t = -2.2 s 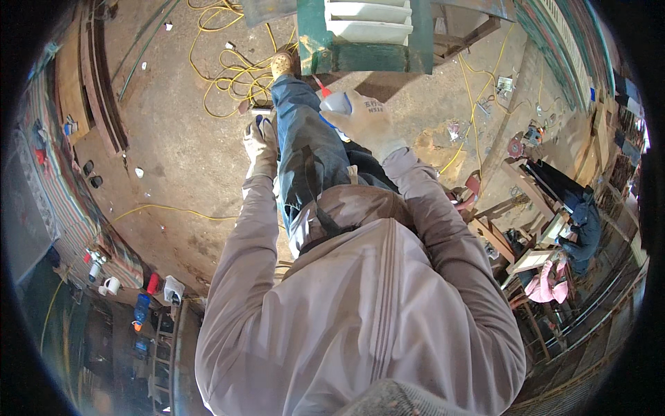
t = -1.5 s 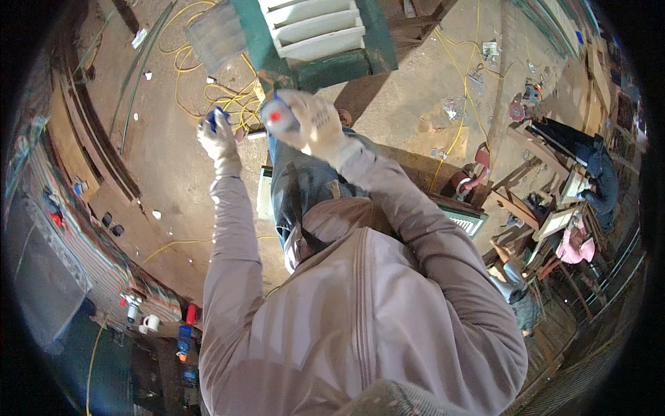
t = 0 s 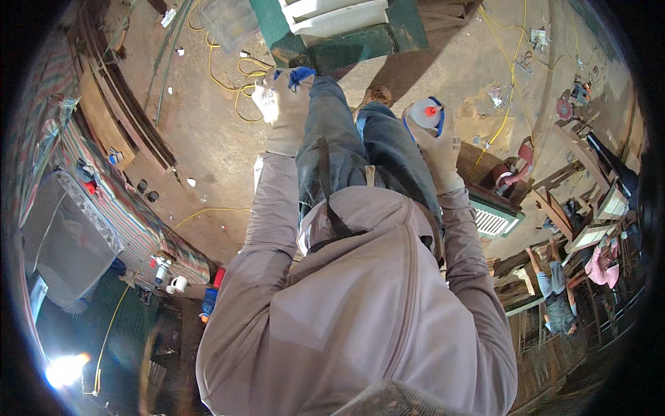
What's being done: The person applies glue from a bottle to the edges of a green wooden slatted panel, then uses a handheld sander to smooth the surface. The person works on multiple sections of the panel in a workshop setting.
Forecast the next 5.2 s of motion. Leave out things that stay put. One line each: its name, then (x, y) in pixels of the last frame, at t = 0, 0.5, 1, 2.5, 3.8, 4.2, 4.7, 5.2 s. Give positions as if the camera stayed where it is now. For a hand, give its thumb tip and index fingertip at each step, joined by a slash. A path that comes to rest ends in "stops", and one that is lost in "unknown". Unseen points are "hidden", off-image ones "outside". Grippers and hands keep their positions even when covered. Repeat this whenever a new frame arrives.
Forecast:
white glue bottle with red nozzle: (426, 113) (418, 122) (389, 109) (353, 104) (441, 128) (451, 137) (446, 133) (442, 126)
left hand: (310, 75)/(294, 70) (317, 82)/(303, 71) (318, 83)/(291, 46) (232, 65)/(219, 61) (381, 41)/(376, 25) (374, 34)/(364, 10) (397, 87)/(383, 48) (390, 55)/(379, 18)
right hand: (409, 120)/(430, 103) (402, 130)/(421, 114) (372, 120)/(393, 95) (343, 117)/(361, 89) (429, 131)/(449, 118) (441, 141)/(457, 128) (436, 136)/(454, 123) (430, 133)/(448, 117)

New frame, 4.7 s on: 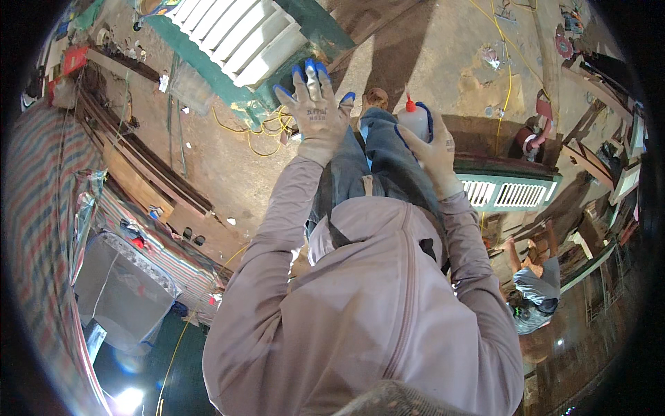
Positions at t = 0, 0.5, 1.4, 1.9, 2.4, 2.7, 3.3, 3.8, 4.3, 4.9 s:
white glue bottle with red nozzle: (414, 121) (405, 116) (382, 103) (341, 75) (352, 89) (353, 91) (352, 89) (360, 87) (313, 50) outside
left hand: (350, 94)/(319, 64) (331, 67)/(304, 39) (380, 137)/(369, 104) (329, 144)/(319, 128) (330, 141)/(320, 129) (332, 142)/(323, 130) (332, 143)/(321, 132) (324, 145)/(313, 140) (298, 187)/(299, 185) (208, 174)/(216, 175)
right hand: (403, 128)/(421, 107) (394, 127)/(411, 104) (369, 115)/(392, 89) (326, 86)/(354, 67) (336, 101)/(366, 85) (338, 101)/(367, 88) (337, 100)/(366, 88) (346, 100)/(370, 69) (304, 71)/(319, 34) (178, 23)/outside

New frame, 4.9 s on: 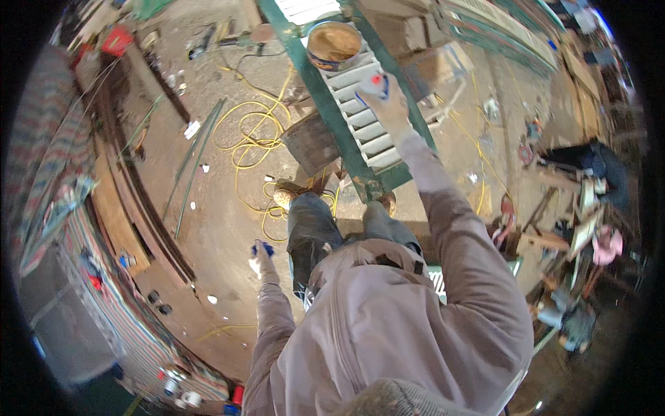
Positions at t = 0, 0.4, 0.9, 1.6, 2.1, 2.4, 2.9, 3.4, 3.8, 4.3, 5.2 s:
white glue bottle with red nozzle: (374, 85) (299, 139) (343, 141) (254, 145) (217, 173) (170, 195) (149, 205) (150, 168) (170, 135) (192, 121) (192, 121)
round tin can of sawdust: (335, 46) (335, 46) (318, 44) (257, 152) (217, 183) (182, 200) (163, 204) (166, 169) (183, 138) (193, 136) (193, 136)
left hand: (259, 240)/(265, 244) (223, 234)/(224, 234) (305, 50)/(295, 47) (239, 150)/(249, 128) (194, 190)/(195, 177) (166, 218)/(165, 209) (155, 212)/(158, 209) (156, 170)/(161, 167) (178, 132)/(182, 130) (179, 146)/(183, 146) (184, 110)/(173, 117)
right hand: (359, 96)/(381, 79) (286, 146)/(309, 119) (335, 150)/(356, 131) (230, 146)/(259, 130) (207, 211)/(225, 188) (247, 272)/(265, 257) (224, 239)/(241, 229) (185, 219)/(200, 212) (231, 198)/(242, 198) (218, 186)/(231, 184) (208, 91)/(215, 88)

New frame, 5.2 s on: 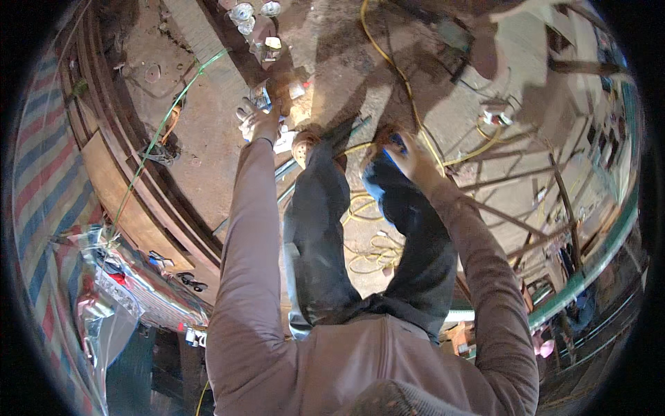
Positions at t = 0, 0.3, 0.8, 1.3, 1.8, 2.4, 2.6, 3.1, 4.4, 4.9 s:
white glue bottle with red nozzle: (297, 90) (297, 90) (299, 32) (352, 36) (348, 45) stops
round tin can of sawdust: (267, 98) (270, 92) (291, 45) (301, 40) (301, 40) (301, 40) (301, 40) (307, 41) (297, 47) (297, 47)
left hand: (285, 104)/(250, 102) (273, 97)/(248, 84) (282, 53)/(277, 44) (294, 80)/(288, 70) (293, 97)/(282, 87) (276, 93)/(287, 84) (273, 64)/(288, 54) (278, 80)/(267, 70) (304, 93)/(295, 80) (286, 44)/(275, 31)
right hand: (384, 151)/(394, 140) (300, 82)/(305, 96) (289, 53)/(302, 34) (335, 42)/(357, 35) (345, 77)/(357, 70) (319, 80)/(303, 81) (319, 48)/(305, 50) (317, 45)/(339, 38) (306, 96)/(304, 80) (298, 42)/(299, 27)

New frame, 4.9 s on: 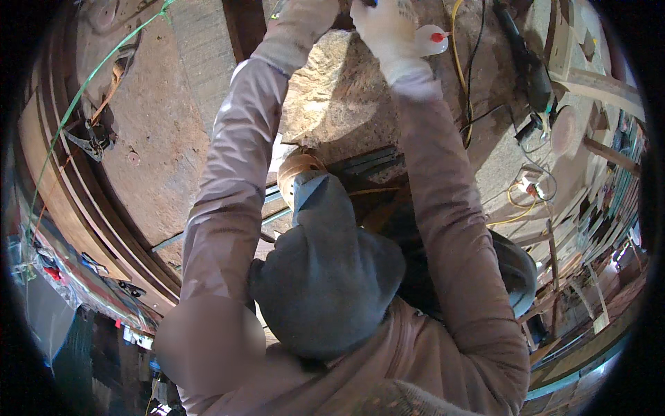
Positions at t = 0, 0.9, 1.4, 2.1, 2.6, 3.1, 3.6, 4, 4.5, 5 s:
white glue bottle with red nozzle: (431, 41) (431, 41) (431, 41) (431, 41) (431, 41) (431, 41) (431, 41) (431, 41) outside outside
round tin can of sawdust: (349, 11) (349, 11) (349, 11) (349, 11) (349, 11) (349, 11) (349, 11) (349, 11) outside (334, 5)
left hand: (325, 2)/outside (273, 101)/(277, 87) (291, 112)/(284, 92) (283, 170)/(278, 160) (241, 200)/(221, 181) (222, 169)/(202, 155) (327, 98)/(303, 59) (327, 64)/(325, 53) (315, 9)/outside (295, 20)/(284, 6)
right hand: (354, 3)/outside (325, 128)/(309, 113) (317, 112)/(297, 83) (311, 100)/(292, 80) (312, 125)/(290, 108) (299, 87)/(297, 79) outside (399, 45)/(453, 49) outside outside

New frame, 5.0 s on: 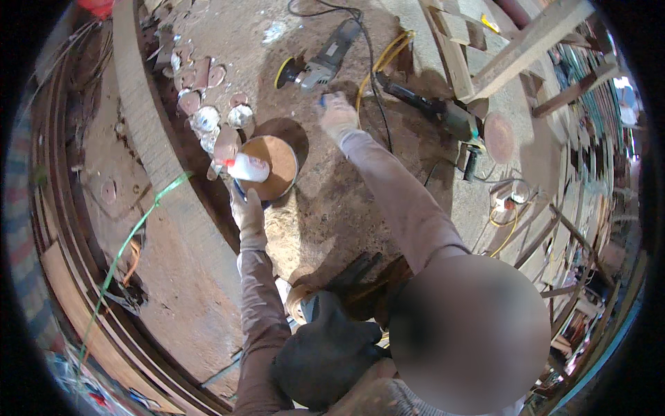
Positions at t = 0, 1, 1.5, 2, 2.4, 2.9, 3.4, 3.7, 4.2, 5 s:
white glue bottle with red nozzle: (247, 167) (235, 182) stops
gray handheld disc sander: (324, 63) (339, 132) hidden hidden hidden hidden hidden hidden hidden hidden
left hand: (246, 192)/(234, 181) (327, 366)/(313, 363) unknown
right hand: (304, 110)/(315, 106) (313, 189)/(304, 141) unknown

